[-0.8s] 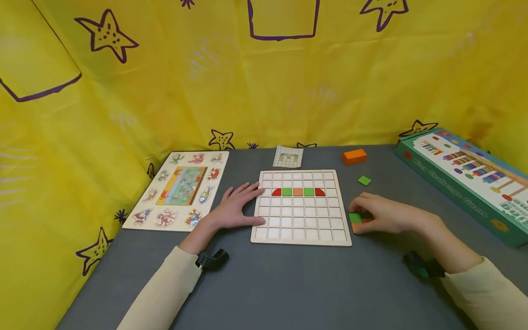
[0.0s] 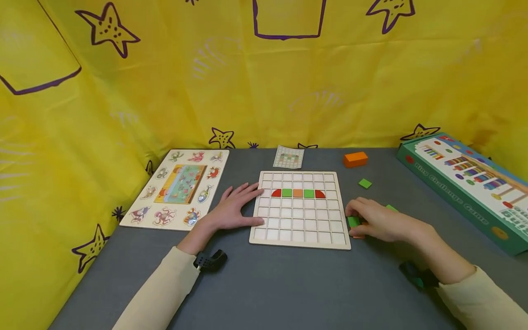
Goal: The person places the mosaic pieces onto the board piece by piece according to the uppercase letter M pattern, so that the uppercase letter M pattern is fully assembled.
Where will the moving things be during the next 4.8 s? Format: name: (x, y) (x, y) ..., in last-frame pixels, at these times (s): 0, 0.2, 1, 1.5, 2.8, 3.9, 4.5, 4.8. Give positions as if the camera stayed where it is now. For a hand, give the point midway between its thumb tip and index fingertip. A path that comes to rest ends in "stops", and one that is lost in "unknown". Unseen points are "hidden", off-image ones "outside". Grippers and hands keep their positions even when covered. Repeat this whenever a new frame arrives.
green square tile: (354, 222) (354, 221) (354, 222) (340, 212) (284, 197) (275, 202) stops
right hand: (346, 228) (347, 228) (350, 220) (337, 209) (278, 194) (271, 197) (285, 191) (298, 192)

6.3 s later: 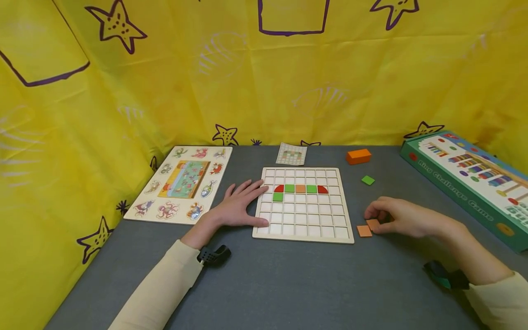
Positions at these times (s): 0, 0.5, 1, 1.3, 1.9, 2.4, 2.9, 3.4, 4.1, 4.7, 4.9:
orange square tile: (373, 225) (376, 225) (377, 225) (376, 221) (357, 210) (326, 206) (304, 201) (282, 206) stops
right hand: (367, 227) (371, 228) (372, 225) (372, 222) (351, 210) (321, 201) (298, 198) (276, 202) (274, 206) (289, 198) (302, 194)

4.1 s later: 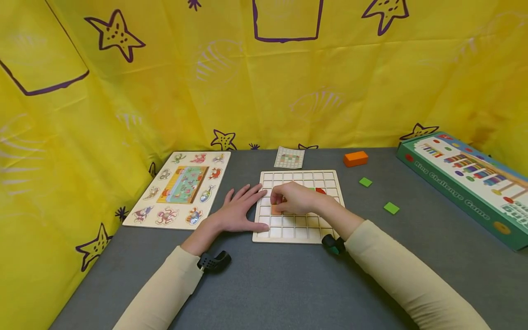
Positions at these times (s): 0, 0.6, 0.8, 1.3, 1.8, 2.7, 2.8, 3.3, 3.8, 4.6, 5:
green square tile: (391, 208) (391, 208) (391, 208) (391, 208) (391, 208) (391, 208) (391, 208) (390, 207) (386, 208) (344, 199) (322, 196)
right hand: (272, 209) (287, 201) (300, 196) (327, 190) (348, 192) (380, 201) (383, 202) (386, 209) (382, 207) (340, 199) (318, 195)

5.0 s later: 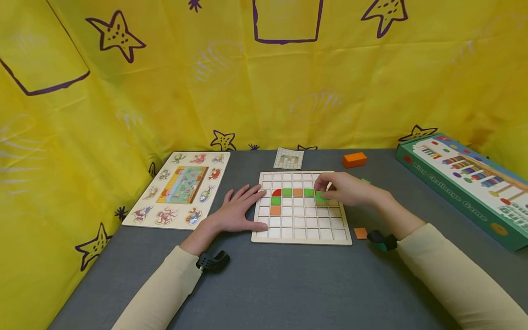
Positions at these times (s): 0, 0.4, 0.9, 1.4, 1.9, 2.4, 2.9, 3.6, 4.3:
green square tile: (321, 197) (308, 198) (297, 200) stops
right hand: (316, 196) (303, 197) (292, 200) (293, 201) (296, 198) (307, 192) (326, 187) (350, 179) (362, 183)

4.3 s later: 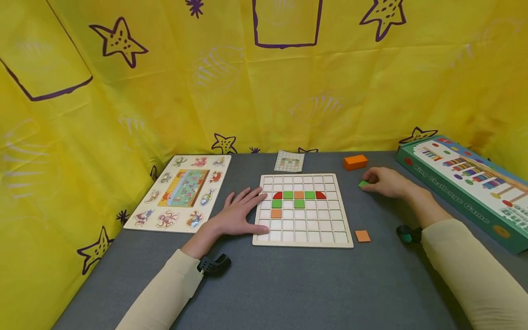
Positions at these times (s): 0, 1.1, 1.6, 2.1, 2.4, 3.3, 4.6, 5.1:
green square tile: (363, 184) (337, 192) (325, 200) (321, 203) stops
right hand: (362, 185) (333, 190) (321, 200) (320, 202) (323, 200) (343, 216) (357, 238) (356, 237)

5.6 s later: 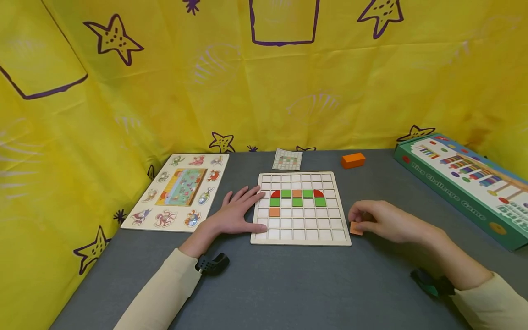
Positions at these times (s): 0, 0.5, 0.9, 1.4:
orange square tile: (356, 228) (339, 218) (326, 212) (321, 212)
right hand: (351, 229) (334, 217) (322, 211) (318, 212)

